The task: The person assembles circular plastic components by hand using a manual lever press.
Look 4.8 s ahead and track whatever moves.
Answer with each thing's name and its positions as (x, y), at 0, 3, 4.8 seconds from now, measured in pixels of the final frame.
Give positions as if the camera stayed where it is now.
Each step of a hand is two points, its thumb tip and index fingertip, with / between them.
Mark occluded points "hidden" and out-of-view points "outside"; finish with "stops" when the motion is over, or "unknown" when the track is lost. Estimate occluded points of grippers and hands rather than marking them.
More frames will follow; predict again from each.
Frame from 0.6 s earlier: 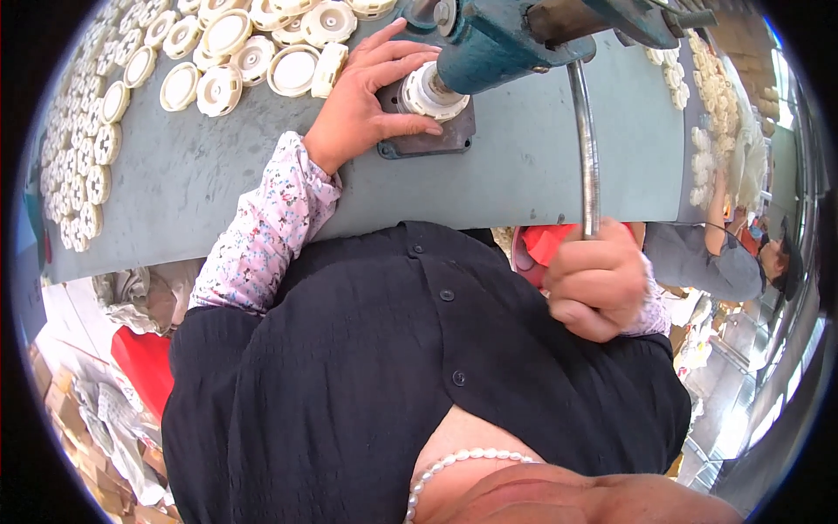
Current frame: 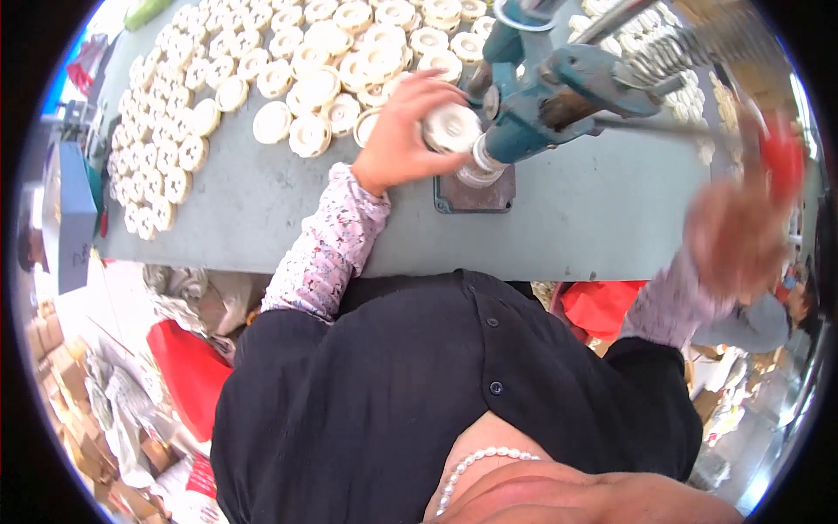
metal press lever with red knob: (694, 135) (676, 151) hidden
round cream plastic assembly: hidden (582, 138) (507, 158)
left hand: (457, 149)/(455, 98) (490, 177)/(498, 123) (526, 189)/(521, 122)
right hand: (761, 236)/(751, 128) (728, 257)/(730, 252) (521, 185)/(524, 167)

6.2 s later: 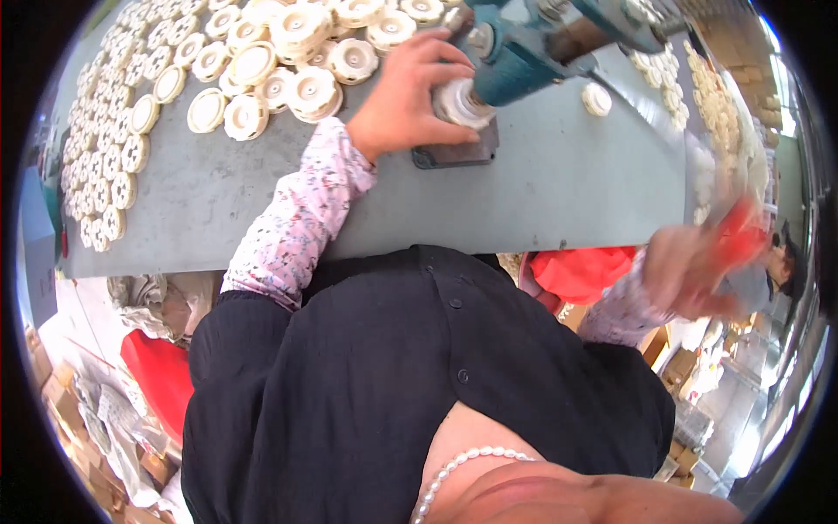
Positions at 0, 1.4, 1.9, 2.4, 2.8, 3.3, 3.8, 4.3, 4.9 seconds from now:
metal press lever with red knob: (661, 131) hidden (554, 127) (630, 28) stops
round cream plastic assembly: (596, 100) (464, 102) (468, 104) (384, 29) (389, 46) stops
round cream plastic housing with metal insert: hidden hidden hidden hidden outside (551, 114) (551, 114) (551, 114) (541, 117)
small white plastic cap: hidden hidden hidden hidden hidden (560, 156) (596, 172) (589, 151) (546, 114)
left hand: (462, 132)/(466, 81) (474, 135)/(477, 75) (479, 133)/(476, 66) (379, 64)/(357, 3) (449, 139)/(442, 71) (457, 124)/(455, 66) (451, 144)/(456, 96) stops

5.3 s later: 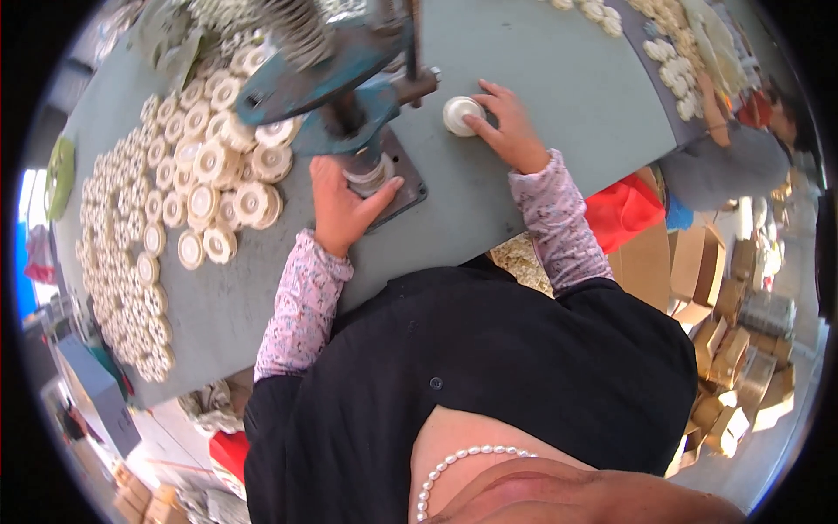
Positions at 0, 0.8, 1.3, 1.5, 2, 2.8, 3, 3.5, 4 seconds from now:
metal press lever with red knob: (412, 26) (452, 114) (469, 156) (474, 170) outside stops
round cream plastic housing with metal insert: (462, 117) (368, 172) (374, 166) (374, 166) (341, 180) hidden hidden hidden hidden
small white plastic cap: (462, 113) (368, 163) (375, 158) (374, 159) (342, 175) hidden hidden hidden hidden
round cream plastic assembly: hidden hidden hidden hidden hidden outside outside outside (441, 5)
left hand: (388, 181)/(366, 139) (391, 192)/(358, 141) (386, 192)/(363, 137) (390, 192)/(362, 136) (355, 191)/(328, 145) (379, 199)/(336, 148) (375, 205)/(340, 161) (340, 234)/(335, 208) (373, 207)/(345, 162)
right hand: (465, 120)/(475, 91) (483, 67)/(482, 50) unknown

